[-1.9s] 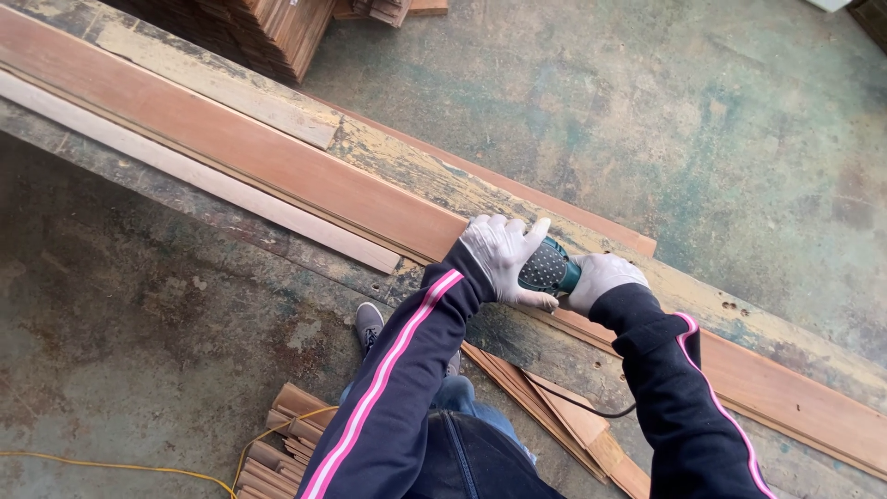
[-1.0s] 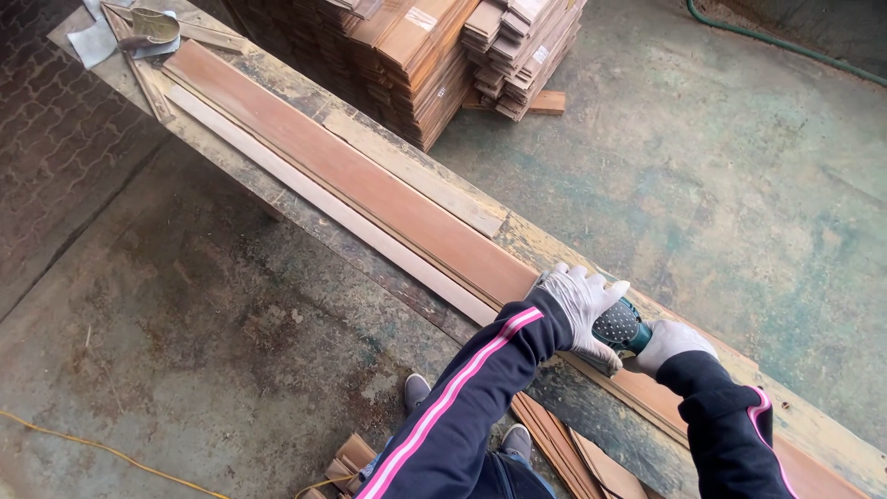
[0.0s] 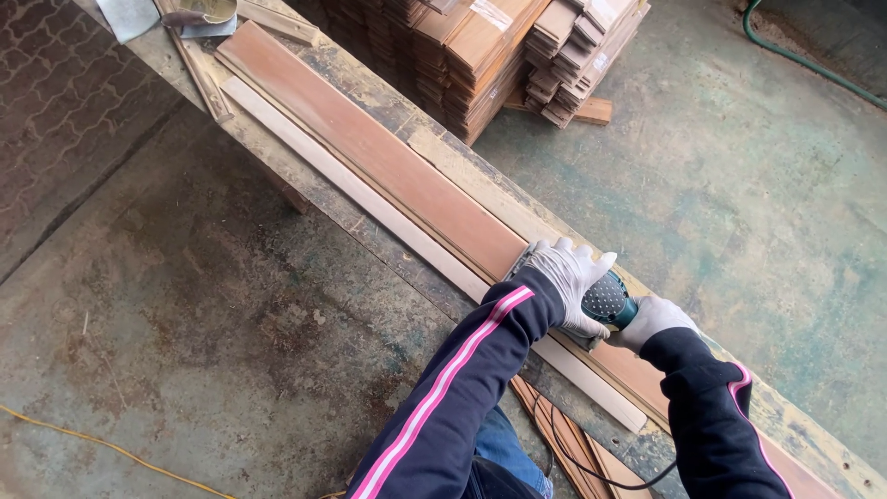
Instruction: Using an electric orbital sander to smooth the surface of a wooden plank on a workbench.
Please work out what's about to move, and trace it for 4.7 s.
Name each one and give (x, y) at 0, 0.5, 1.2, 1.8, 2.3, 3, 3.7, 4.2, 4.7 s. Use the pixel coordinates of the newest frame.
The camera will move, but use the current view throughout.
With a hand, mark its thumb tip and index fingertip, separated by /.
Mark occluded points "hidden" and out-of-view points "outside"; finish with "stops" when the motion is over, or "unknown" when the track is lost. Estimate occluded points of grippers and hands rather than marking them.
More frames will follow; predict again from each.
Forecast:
teal electric orbital sander: (599, 298) (568, 274) (498, 216) (451, 167) (435, 161) (523, 250) (589, 301) (529, 244) (454, 183)
left hand: (603, 342)/(605, 253) (572, 297)/(573, 226) (507, 179)/(494, 190) (459, 127)/(450, 141) (440, 117)/(434, 134) (532, 202)/(519, 216) (597, 253)/(583, 264) (531, 195)/(521, 211) (457, 138)/(446, 156)
right hand: (607, 339)/(625, 330) (575, 317)/(596, 308) (511, 251)/(524, 245) (465, 205)/(479, 198) (450, 198)/(462, 195) (536, 292)/(551, 286) (590, 343)/(608, 332) (538, 286)/(552, 276) (472, 216)/(481, 207)

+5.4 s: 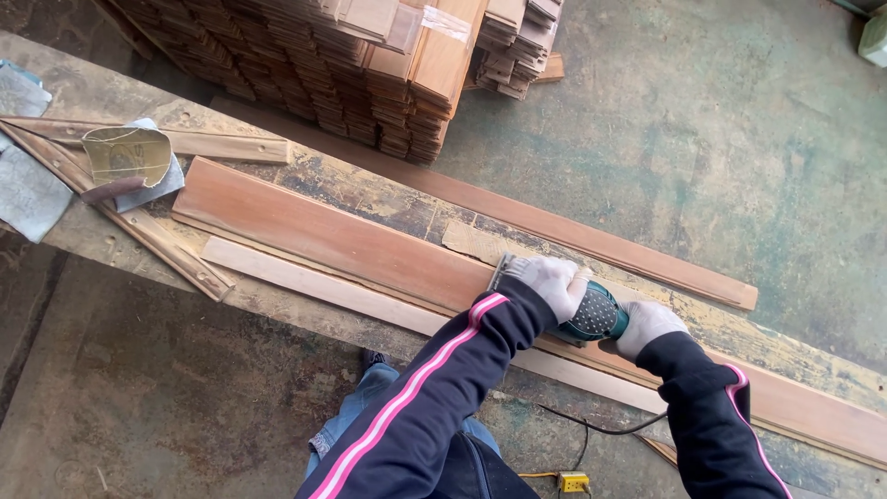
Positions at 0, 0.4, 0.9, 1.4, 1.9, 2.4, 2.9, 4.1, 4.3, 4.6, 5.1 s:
teal electric orbital sander: (589, 312) (496, 278) (431, 259) (493, 282) (595, 319) (684, 373) (672, 374) (498, 306) (459, 291) (409, 280) (482, 312)
left hand: (585, 271)/(570, 279) (487, 235)/(478, 248) (419, 212)/(415, 223) (487, 236)/(476, 248) (594, 277)/(579, 284) (691, 336)/(670, 341) (678, 337)/(658, 341) (492, 266)/(482, 275) (448, 251)/(444, 256) (397, 240)/(398, 243) (472, 273)/(467, 279)
right hand: (602, 348)/(610, 328) (524, 309)/(533, 295) (466, 290)/(468, 274) (520, 316)/(525, 298) (606, 354)/(618, 338) (684, 403)/(692, 384) (672, 402)/(680, 376) (521, 336)/(525, 313) (488, 321)/(487, 297) (449, 311)/(451, 295) (503, 343)/(511, 323)

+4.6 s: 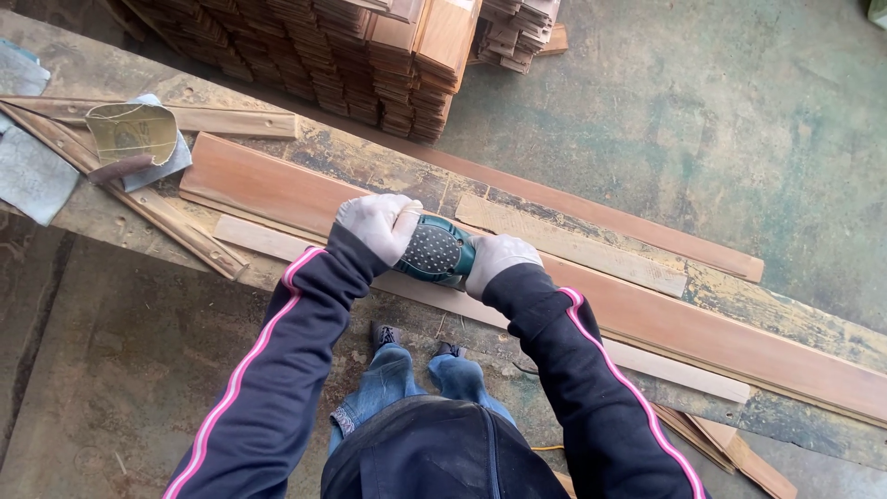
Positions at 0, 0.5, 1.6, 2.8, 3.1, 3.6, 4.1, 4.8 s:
teal electric orbital sander: (430, 249) (505, 281) (551, 300) (454, 265) (510, 288) (606, 314) (714, 352) (744, 359)
left hand: (419, 207)/(418, 212) (496, 240)/(489, 248) (546, 261)/(532, 269) (442, 219)/(440, 225) (502, 242)/(494, 251) (607, 274)/(590, 282) (724, 315)/(700, 322) (751, 323)/(723, 329)
right hand: (472, 280)/(472, 265) (526, 312)/(533, 293) (567, 328)/(576, 308) (482, 295)/(486, 276) (530, 317)/(536, 297) (623, 344)/(624, 320) (713, 376)/(722, 356) (740, 385)/(743, 362)

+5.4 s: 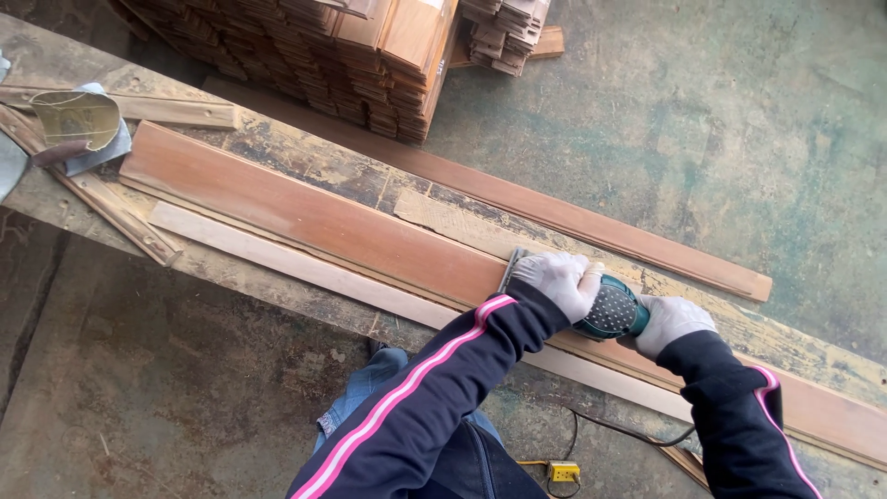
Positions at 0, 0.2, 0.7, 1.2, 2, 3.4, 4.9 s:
teal electric orbital sander: (606, 308) (566, 287) (449, 240) (387, 210) (463, 258) (582, 350) (362, 298)
left hand: (599, 266)/(584, 274) (556, 244)/(542, 254) (432, 193)/(429, 207) (368, 159)/(371, 171) (448, 210)/(446, 217) (577, 310)/(555, 312) (324, 245)/(322, 255)
right hand: (619, 342)/(628, 318) (584, 322)/(592, 299) (476, 273)/(487, 253) (419, 242)/(430, 230) (489, 295)/(501, 272) (593, 378)/(606, 354) (379, 333)/(392, 301)

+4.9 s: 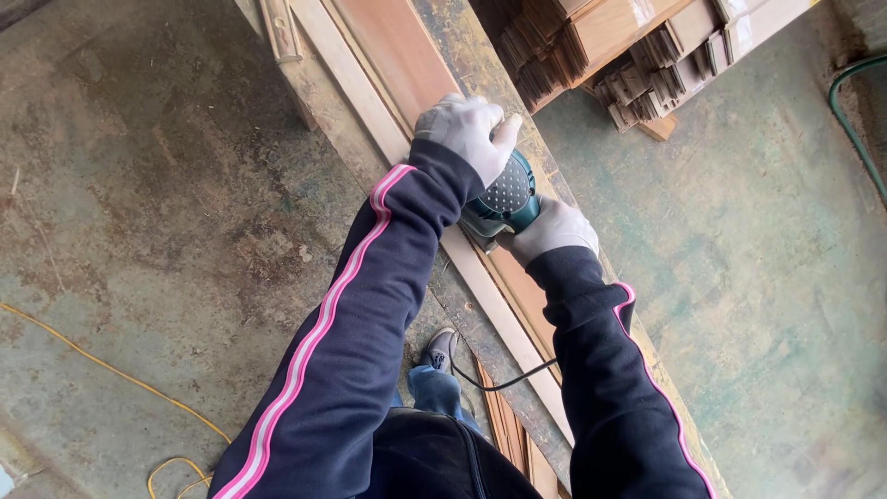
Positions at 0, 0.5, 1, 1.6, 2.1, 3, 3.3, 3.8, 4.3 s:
teal electric orbital sander: (500, 191) (572, 270) (646, 363) (673, 385) (654, 351) (601, 247) (571, 196) (542, 137) (592, 212)
left hand: (518, 116)/(493, 128) (597, 208)/(566, 213) (678, 320)/(647, 315) (711, 348)/(678, 339) (684, 305)/(653, 302) (629, 185)/(598, 189) (599, 127)/(569, 136) (574, 66)/(540, 83) (632, 147)/(598, 153)
right hand: (494, 234)/(518, 216) (567, 305)/(585, 287) (630, 395)/(653, 386) (655, 416)/(679, 414) (633, 384)/(654, 374) (592, 287)/(613, 278) (564, 240)/(584, 230) (537, 187)/(557, 180) (580, 249)/(597, 243)

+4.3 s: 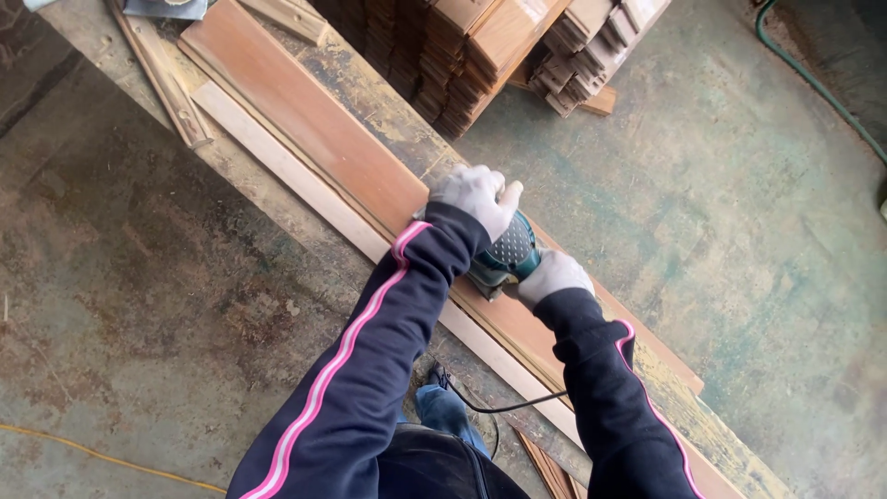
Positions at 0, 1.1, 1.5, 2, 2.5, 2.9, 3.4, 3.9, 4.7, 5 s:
teal electric orbital sander: (504, 248) (634, 389) (592, 350) (530, 270) (586, 301) (625, 396) (619, 398) (543, 313) (423, 175) (421, 185)
left hand: (518, 182)/(495, 191) (662, 346)/(632, 339) (613, 307)/(583, 300) (540, 217)/(517, 221) (610, 244)/(580, 245) (636, 350)/(618, 347) (630, 344)/(609, 350) (547, 246)/(532, 258) (427, 91)/(419, 120) (430, 106)/(423, 129)
right hand: (504, 286)/(522, 273) (620, 419)/(642, 410) (583, 382)/(602, 367) (530, 301)/(548, 283) (581, 332)/(600, 308) (615, 432)/(632, 421) (614, 430)/(631, 417) (548, 346)/(571, 337) (432, 216)/(458, 211) (429, 232)/(451, 222)

